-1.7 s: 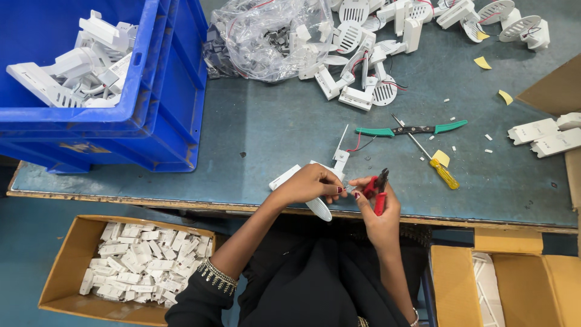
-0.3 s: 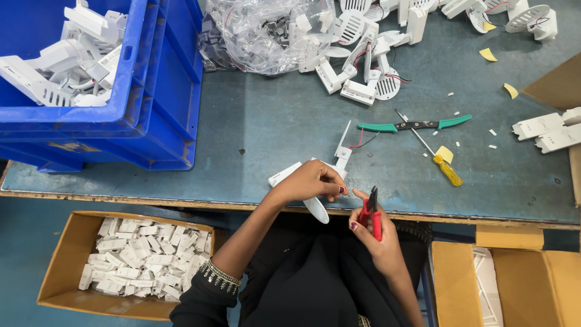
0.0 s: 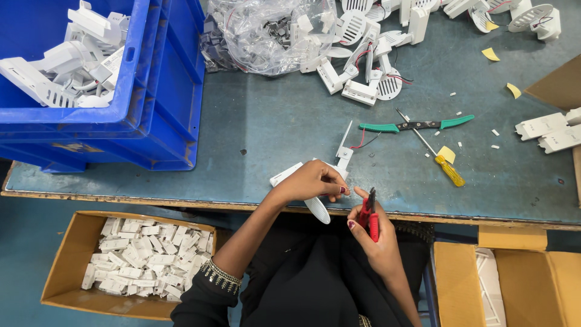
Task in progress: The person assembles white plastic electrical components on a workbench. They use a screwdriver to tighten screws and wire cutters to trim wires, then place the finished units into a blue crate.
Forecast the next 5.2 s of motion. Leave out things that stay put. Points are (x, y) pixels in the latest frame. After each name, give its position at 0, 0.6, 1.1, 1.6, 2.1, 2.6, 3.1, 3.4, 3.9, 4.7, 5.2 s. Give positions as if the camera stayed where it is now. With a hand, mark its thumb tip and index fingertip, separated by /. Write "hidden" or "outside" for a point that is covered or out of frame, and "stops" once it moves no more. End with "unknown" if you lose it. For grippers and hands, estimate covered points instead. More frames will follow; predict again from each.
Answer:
red-handled wire cutters: (369, 212) (372, 207) (355, 219) (355, 218) (356, 217) (356, 215) (354, 215) (366, 211) (418, 217) (432, 221) (425, 203)
white plastic fitting with slotted disc and wires: (300, 189) (301, 189) (299, 190) (299, 191) (298, 191) (298, 191) (297, 192) (297, 192) (269, 153) (247, 85) (247, 85)
white plastic fitting with slotted disc and wires: (341, 158) (341, 158) (341, 158) (341, 158) (341, 158) (341, 158) (341, 158) (341, 158) (341, 158) (335, 159) (329, 174)
left hand: (342, 191)/(344, 193) (341, 191)/(343, 192) (338, 194)/(342, 197) (338, 197)/(344, 200) (338, 196)/(344, 199) (338, 195)/(344, 198) (338, 194)/(343, 198) (336, 193)/(341, 196) (290, 125)/(296, 123) (369, 154)/(365, 130) (369, 191)/(372, 186)
right hand: (350, 223)/(356, 190) (356, 223)/(352, 203) (347, 234)/(342, 226) (348, 232)/(342, 226) (347, 230)/(347, 230) (347, 223)/(345, 231) (342, 222)/(344, 227) (353, 218)/(354, 222) (417, 216)/(405, 209) (429, 223)/(419, 212) (403, 210)/(404, 198)

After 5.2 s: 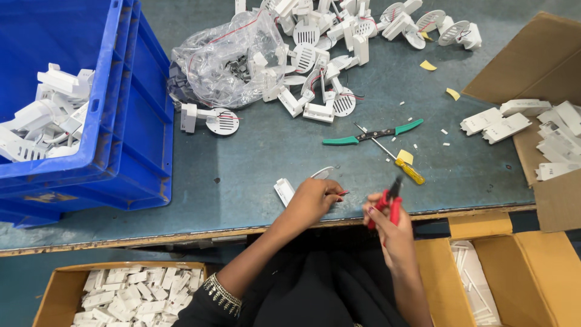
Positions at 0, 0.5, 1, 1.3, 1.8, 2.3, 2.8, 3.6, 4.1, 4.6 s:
red-handled wire cutters: (390, 200) (375, 188) (381, 191) (380, 190) (380, 191) (381, 191) (358, 224) (349, 227) (352, 227) (396, 220)
white plastic fitting with slotted disc and wires: (300, 187) (300, 188) (300, 188) (300, 189) (299, 188) (299, 189) (301, 186) (303, 187) (302, 187) (268, 160)
left hand: (338, 198)/(341, 192) (342, 200)/(345, 198) (343, 200)/(345, 201) (342, 200)/(345, 201) (342, 200)/(345, 202) (342, 200)/(345, 202) (334, 202)/(334, 209) (336, 205)/(336, 211) (336, 205)/(336, 212) (302, 171)/(303, 170)
right hand: (372, 210)/(372, 199) (355, 200)/(359, 191) (358, 200)/(363, 188) (356, 200)/(361, 188) (356, 200)/(361, 189) (356, 200)/(361, 189) (350, 236)/(343, 227) (340, 240)/(335, 232) (341, 233)/(344, 241) (386, 224)/(378, 221)

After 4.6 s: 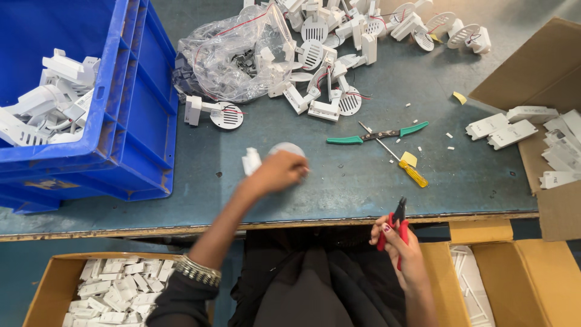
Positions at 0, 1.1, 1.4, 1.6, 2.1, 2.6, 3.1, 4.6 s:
red-handled wire cutters: (397, 223) (404, 236) (390, 230) (380, 229) (368, 226) (354, 196) (366, 191) (365, 194)
white plastic fitting with slotted disc and wires: (271, 160) (206, 135) stops
white plastic fitting with slotted disc and wires: (328, 102) (311, 146) (289, 163) (284, 158) (299, 168) (315, 181) stops
left hand: (304, 171)/(305, 170) (283, 148)/(298, 144) (271, 153)/(278, 149) (286, 172)/(289, 160) (302, 184)/(305, 181) (321, 201)/(325, 199) (333, 201)/(338, 201) (337, 203)/(337, 199)
right hand: (386, 227)/(378, 223) (393, 240)/(386, 232) (379, 236)/(373, 229) (369, 238)/(363, 229) (353, 235)/(349, 225) (338, 200)/(340, 197) (351, 196)/(346, 196) (351, 195)/(349, 197)

